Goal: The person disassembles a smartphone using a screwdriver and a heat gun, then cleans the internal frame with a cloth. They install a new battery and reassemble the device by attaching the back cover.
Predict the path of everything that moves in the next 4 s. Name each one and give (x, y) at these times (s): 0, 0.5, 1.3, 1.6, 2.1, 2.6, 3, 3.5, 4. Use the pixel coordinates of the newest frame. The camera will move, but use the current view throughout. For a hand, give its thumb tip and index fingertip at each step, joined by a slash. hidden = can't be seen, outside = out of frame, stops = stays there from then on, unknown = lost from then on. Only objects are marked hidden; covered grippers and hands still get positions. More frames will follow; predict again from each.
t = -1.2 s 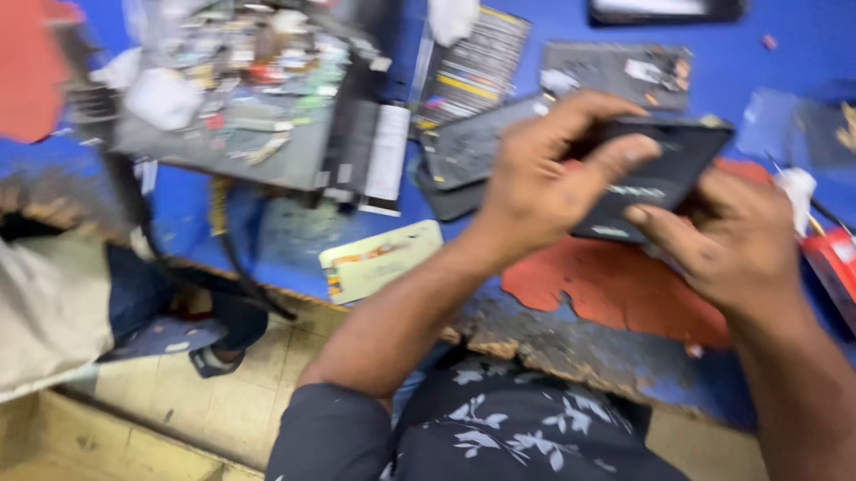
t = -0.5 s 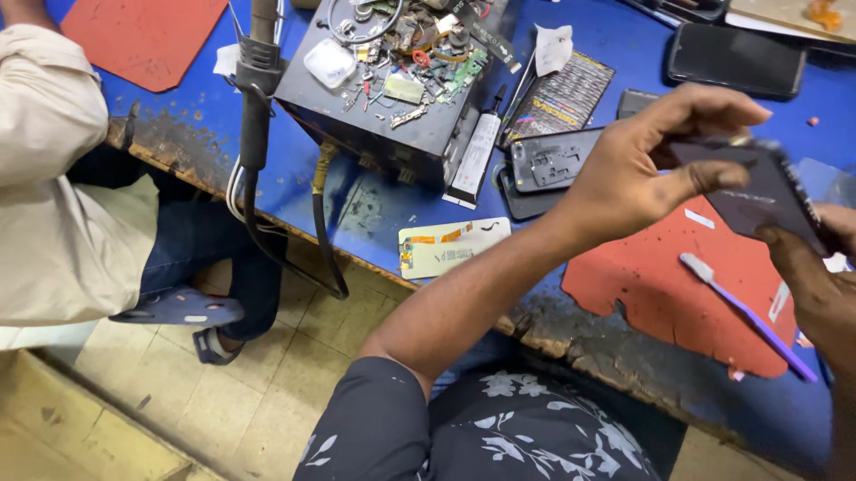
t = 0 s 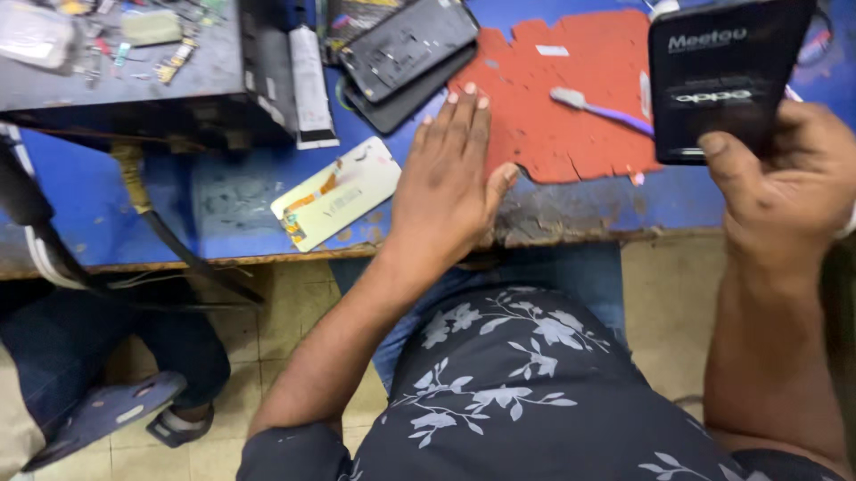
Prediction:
black smartphone with exposed battery: (722, 77) (689, 145) (420, 188) (422, 170) (434, 160) (431, 151) (463, 136) (495, 131) (520, 152)
purple toothbrush: (618, 116) hidden hidden (552, 116) (563, 158) (644, 140) (703, 86) (707, 134) (707, 134)
left hand: (512, 173)/(479, 103) (637, 234)/(625, 156) (445, 190)/(437, 133) (448, 175)/(441, 122) (461, 166)/(448, 121) (462, 156)/(443, 112) (491, 140)/(472, 94) (523, 137)/(490, 84) (412, 151)/(408, 116)
right hand: (709, 134)/(740, 112) (709, 121)/(708, 117) unknown

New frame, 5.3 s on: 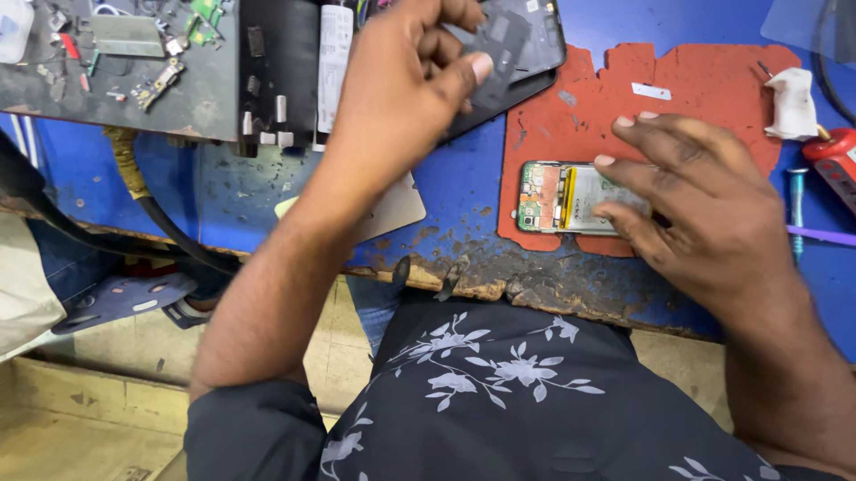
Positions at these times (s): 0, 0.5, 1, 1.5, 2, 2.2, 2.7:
black motherboard cover plate: (495, 56) (559, 180) (567, 186) (552, 191) (552, 190) (558, 189) (551, 193)
left hand: (486, 67)/(478, 27) (534, 185)/(542, 148) (521, 185)/(518, 191) (470, 195)/(490, 187) (519, 224)/(533, 188) (534, 224)/(548, 153) (531, 226)/(539, 139)
right hand: (598, 206)/(606, 160) (563, 223)/(576, 166) (569, 239)/(568, 192) (560, 235)/(545, 201) (565, 235)/(547, 199) (571, 231)/(547, 202) (574, 243)/(546, 203)

